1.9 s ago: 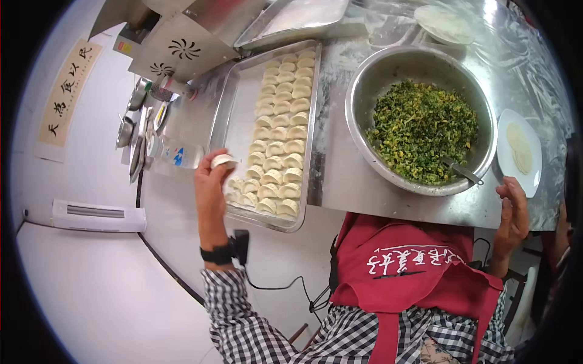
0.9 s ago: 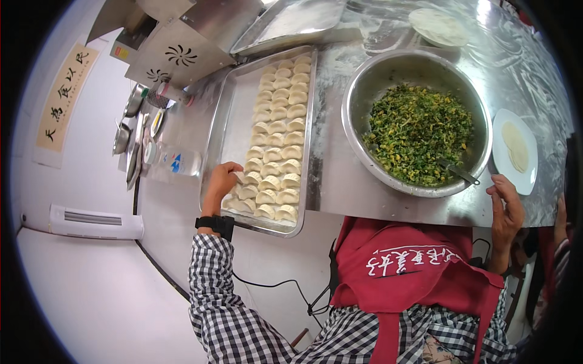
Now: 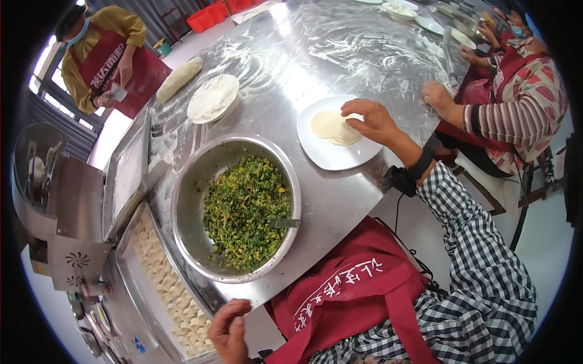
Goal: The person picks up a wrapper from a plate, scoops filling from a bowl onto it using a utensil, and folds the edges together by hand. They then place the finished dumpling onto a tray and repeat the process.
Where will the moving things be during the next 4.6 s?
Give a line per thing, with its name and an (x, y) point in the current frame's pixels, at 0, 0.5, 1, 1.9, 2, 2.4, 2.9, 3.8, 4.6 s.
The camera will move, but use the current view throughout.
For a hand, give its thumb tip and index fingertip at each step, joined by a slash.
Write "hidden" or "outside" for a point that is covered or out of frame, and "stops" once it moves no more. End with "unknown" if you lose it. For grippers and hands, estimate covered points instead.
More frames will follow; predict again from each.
round dumpling wrapper: (344, 130) (343, 131) (345, 129) (353, 136) (345, 148) (271, 264) (255, 285) (251, 292) (250, 296)
flat metal filling spatula: (284, 223) (284, 223) (284, 223) (284, 223) (284, 223) (284, 223) (276, 225) (249, 223) (251, 224)
left hand: (242, 318)/(242, 303) (269, 302)/(273, 288) (274, 294)/(275, 283) (276, 287)/(276, 275) (275, 285)/(274, 270) (236, 270)/(269, 247) (243, 290)/(241, 274) (239, 294)/(237, 279) (227, 298)/(234, 284)
right hand: (349, 120)/(347, 114) (337, 116)/(331, 116) (342, 112)/(337, 112) (353, 120)/(350, 121) (347, 128)/(342, 128) (297, 266)/(277, 261) (297, 232)/(289, 230) (246, 231)/(239, 228) (241, 222)/(242, 221)

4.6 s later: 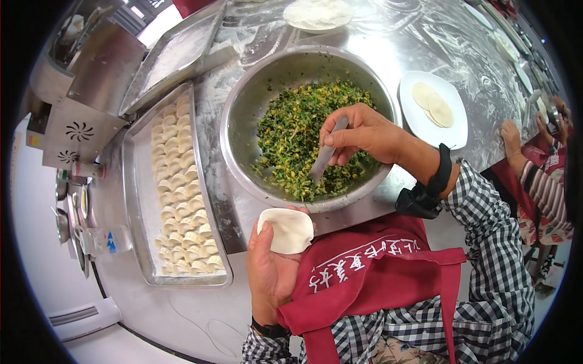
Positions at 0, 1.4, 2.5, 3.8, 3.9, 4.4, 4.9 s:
round dumpling wrapper: (286, 230) (309, 188) (314, 192) (337, 204) (340, 206) (334, 213) (333, 209)
flat metal filling spatula: (328, 150) (339, 186) (347, 168) hidden hidden hidden hidden
left hand: (265, 224)/(277, 209) (281, 182)/(304, 163) (285, 181)/(309, 162) (321, 194)/(330, 170) (330, 199)/(336, 172) (347, 216)/(344, 185) (347, 221)/(327, 183)
right hand: (326, 142)/(324, 142) (378, 205)/(373, 196) (397, 164)/(389, 155) (359, 216)/(360, 205) (358, 217)/(362, 206) (353, 208)/(357, 198) (355, 214)/(363, 195)

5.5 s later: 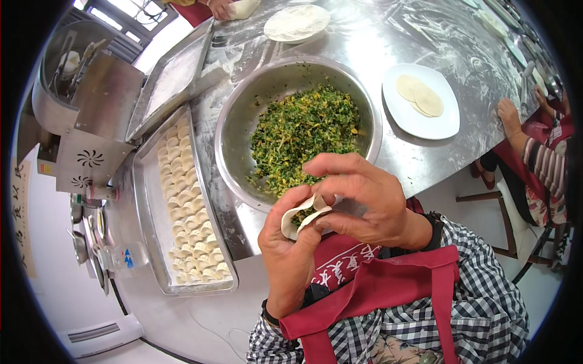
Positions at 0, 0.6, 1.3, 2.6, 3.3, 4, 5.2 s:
round dumpling wrapper: (305, 217) (306, 219) (314, 223) (314, 225) (318, 219) stops
left hand: (321, 222)/(304, 188) (326, 217)/(305, 186) (329, 227)/(319, 189) (328, 229)/(317, 191) (329, 226)/(316, 190) (322, 219)/(309, 186) (323, 219)/(308, 184)
right hand: (323, 215)/(320, 195) (319, 222)/(322, 208) (322, 226)/(322, 205) (323, 229)/(325, 214) (323, 222)/(327, 211) (320, 219)/(323, 206) (319, 215)/(321, 205)

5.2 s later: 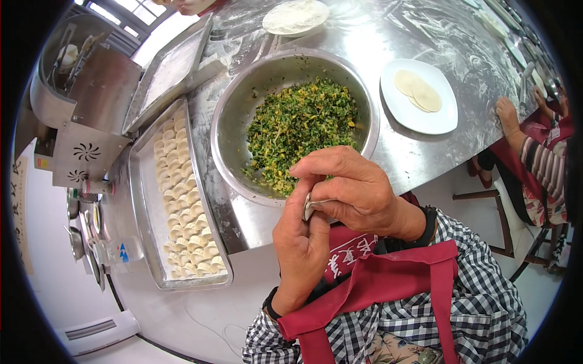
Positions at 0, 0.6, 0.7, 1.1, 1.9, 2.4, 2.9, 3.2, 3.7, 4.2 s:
round dumpling wrapper: (311, 207) (317, 200) (315, 201) (320, 201) (318, 198) (330, 204) (334, 211) (333, 206) (339, 215) (341, 218)
left hand: (318, 211)/(303, 174) (316, 207)/(305, 176) (315, 205)/(306, 175) (316, 211)/(294, 174) (305, 206)/(312, 177) (301, 204)/(314, 185) (303, 205)/(320, 187) (309, 206)/(320, 186) (287, 200)/(322, 190) (288, 204)/(323, 188)
right hand: (315, 205)/(316, 195) (316, 203)/(319, 192) (316, 203)/(317, 192) (315, 205)/(313, 191) (319, 198)/(321, 191) (319, 212)/(313, 199) (324, 211)/(326, 202) (324, 205)/(322, 195) (328, 215)/(326, 209) (327, 226)/(321, 217)

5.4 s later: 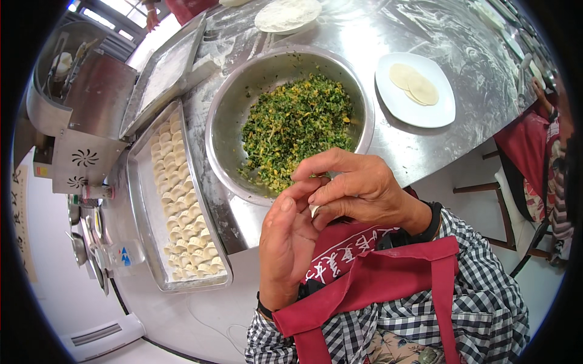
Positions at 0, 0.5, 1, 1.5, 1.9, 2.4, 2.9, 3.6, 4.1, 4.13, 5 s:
round dumpling wrapper: (319, 209) (322, 206) (316, 212) (314, 214) (313, 204) (314, 203) (316, 208) (324, 204) (326, 214) (327, 215) (341, 214)
left hand: (283, 199)/(309, 178) (287, 197)/(313, 174) (283, 194)/(308, 173) (272, 197)/(297, 177) (272, 193)/(297, 177) (275, 190)/(298, 176) (277, 190)/(307, 171) (284, 190)/(323, 168) (293, 192)/(333, 171) (295, 193)/(336, 173) (296, 195)/(346, 184)
right hand: (321, 220)/(314, 204) (318, 216)/(313, 201) (315, 219)/(312, 202) (312, 219)/(304, 197) (307, 220)/(296, 188) (309, 219)/(301, 181) (310, 217)/(305, 196) (327, 220)/(323, 209) (332, 222)/(326, 212) (332, 222)/(326, 214) (336, 223)/(334, 215)

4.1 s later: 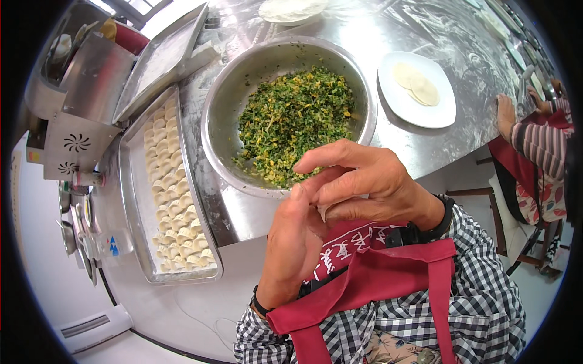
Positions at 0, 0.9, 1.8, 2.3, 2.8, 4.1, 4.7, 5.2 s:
round dumpling wrapper: (326, 208) (341, 208) (349, 200) (340, 197) (329, 202) (176, 212) (154, 226) (160, 229)
left hand: (293, 184)/(336, 165) (294, 186)/(345, 177) (314, 186)/(355, 184) (310, 181)/(355, 177) (297, 182)/(331, 164) (173, 219)/(174, 200) (151, 230)/(152, 221) (155, 233)/(158, 223)
right hand: (331, 216)/(325, 207) (335, 217)/(333, 209) (345, 221)/(342, 212) (346, 215)/(330, 197) (330, 210)/(322, 196) (339, 184)/(334, 148) (364, 168)/(358, 158) (361, 167)/(355, 157)

